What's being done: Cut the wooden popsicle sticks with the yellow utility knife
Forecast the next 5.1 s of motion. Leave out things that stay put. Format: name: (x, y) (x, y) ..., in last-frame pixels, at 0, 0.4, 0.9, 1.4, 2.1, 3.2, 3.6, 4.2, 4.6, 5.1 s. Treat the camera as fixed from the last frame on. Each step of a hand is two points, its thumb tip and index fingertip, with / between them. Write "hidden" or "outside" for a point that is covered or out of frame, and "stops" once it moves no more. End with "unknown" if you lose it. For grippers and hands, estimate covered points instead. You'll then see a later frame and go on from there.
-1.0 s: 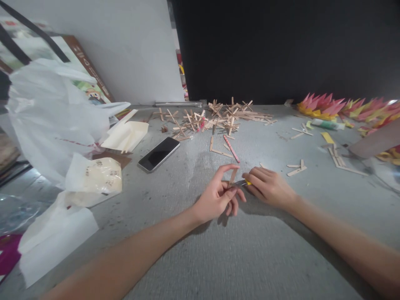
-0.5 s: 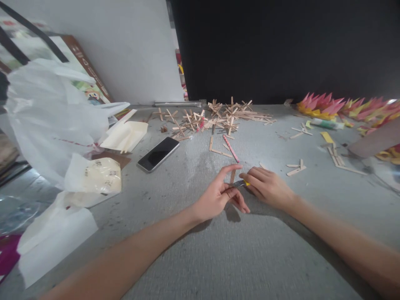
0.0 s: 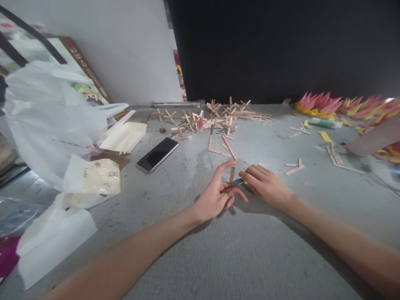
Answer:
yellow and black utility knife: (244, 182) (244, 181) (242, 182) (242, 182) (246, 185) (242, 172) (238, 181) (236, 186) (233, 185) (237, 178)
wooden popsicle stick: (232, 175) (231, 176) (229, 178) (226, 177) (221, 172) (224, 167) (224, 167) (223, 167) (222, 167) (229, 162)
left hand: (238, 187)/(235, 165) (239, 187)/(237, 163) (237, 191)/(240, 169) (244, 189)/(234, 161) (219, 163)/(229, 160) (219, 171)/(220, 173) (218, 171)/(219, 171) (217, 170)/(220, 172) (216, 170)/(220, 172) (224, 166)/(226, 169)
right hand: (246, 180)/(240, 179) (246, 180)/(241, 181) (244, 181)/(242, 185) (244, 182)/(242, 183) (230, 181)/(233, 185) (243, 178)/(237, 167) (239, 186)/(228, 171) (238, 190)/(227, 176) (237, 192)/(227, 173) (243, 189)/(235, 173)

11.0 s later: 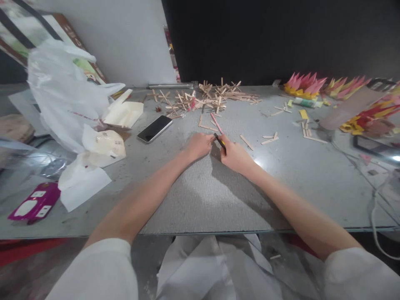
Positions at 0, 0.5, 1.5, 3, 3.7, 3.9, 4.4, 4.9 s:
yellow and black utility knife: (221, 143) (242, 126) (229, 134) (221, 136) (222, 136) (227, 137) (222, 146) (226, 143)
wooden popsicle stick: (214, 138) (216, 138) (213, 140) (213, 127) (209, 133) (211, 138) stops
left hand: (213, 140)/(212, 144) (212, 135)/(210, 145) (210, 134)/(203, 147) (210, 133)/(213, 139) (209, 135)/(210, 136) (208, 138)/(207, 143) (207, 139)/(207, 144) (209, 140)/(213, 139)
right hand: (223, 151)/(218, 141) (238, 133)/(237, 125) (218, 141)/(222, 147) (224, 139)/(217, 134) (225, 138)/(222, 134) (225, 140)/(224, 134) (224, 149)/(228, 152) (226, 146)/(234, 152)

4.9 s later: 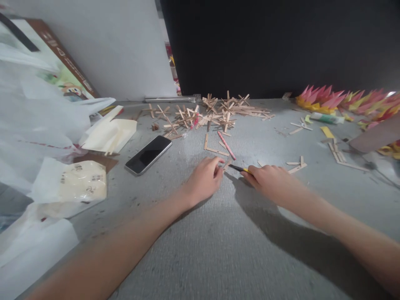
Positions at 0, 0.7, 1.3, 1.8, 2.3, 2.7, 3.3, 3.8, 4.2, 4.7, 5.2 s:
yellow and black utility knife: (244, 171) (246, 173) (246, 173) (242, 171) (234, 171) (259, 181) (248, 153) (241, 154) (243, 151) (240, 167) (240, 167)
wooden popsicle stick: (226, 165) (227, 173) (227, 174) (227, 177) (227, 177) (226, 173) (223, 166) (224, 163) (214, 147) (214, 152) (214, 153)
left hand: (223, 168)/(227, 165) (231, 187)/(229, 175) (231, 187)/(231, 176) (233, 189)/(232, 174) (234, 190)/(234, 170) (233, 189)/(231, 166) (226, 178)/(221, 169) (216, 166)/(217, 168) (212, 152)/(214, 159) (215, 154)/(215, 161) (214, 155)/(215, 160)
right hand: (245, 176)/(255, 182) (245, 176)/(254, 178) (244, 177)/(254, 178) (243, 174)/(253, 173) (237, 171)/(246, 173) (236, 179)/(259, 183) (240, 148)/(244, 158) (235, 161)/(238, 150) (246, 158)/(240, 144) (240, 173)/(230, 158) (242, 174)/(230, 160)

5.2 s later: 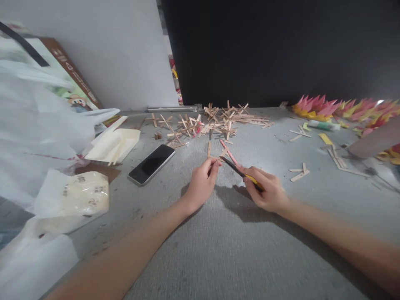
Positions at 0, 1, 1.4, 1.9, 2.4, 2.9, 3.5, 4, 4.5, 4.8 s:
yellow and black utility knife: (245, 175) (240, 176) (239, 179) (239, 179) (238, 180) (232, 174) (227, 172) stops
left hand: (219, 163)/(220, 168) (218, 164)/(217, 173) (217, 164)/(217, 172) (216, 166)/(215, 173) (216, 167)/(215, 174) (216, 167)/(217, 172) (216, 167)/(214, 173) stops
right hand: (247, 182)/(236, 168) (242, 183)/(231, 172) (242, 184)/(229, 172) (241, 184)/(230, 172) (240, 185)/(229, 173) (235, 180)/(225, 170) (235, 187)/(226, 173) (238, 181)/(228, 172) (235, 179)/(233, 176) (238, 180)/(236, 178)

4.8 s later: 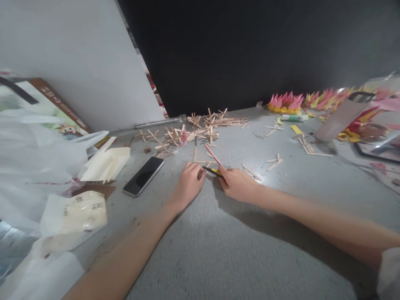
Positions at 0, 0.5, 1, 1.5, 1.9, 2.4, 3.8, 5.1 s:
yellow and black utility knife: (215, 172) (214, 172) (215, 173) (214, 173) (215, 173) (219, 171) (228, 184) (230, 181)
wooden popsicle stick: (206, 167) (206, 168) (207, 168) (208, 168) (207, 168) (209, 170) (221, 177) (221, 176)
left hand: (204, 171)/(202, 178) (205, 173)/(202, 180) (204, 174)/(202, 181) (204, 174)/(202, 180) (206, 173)/(203, 179) (208, 174)/(204, 178) (216, 187)/(215, 195) (218, 185)/(218, 189)
right hand: (222, 179)/(221, 177) (219, 178)/(221, 177) (217, 178)/(225, 176) (220, 178)/(224, 178) (219, 178)/(225, 176) (221, 175)/(228, 174) (232, 187)/(237, 189) (230, 185)/(238, 188)

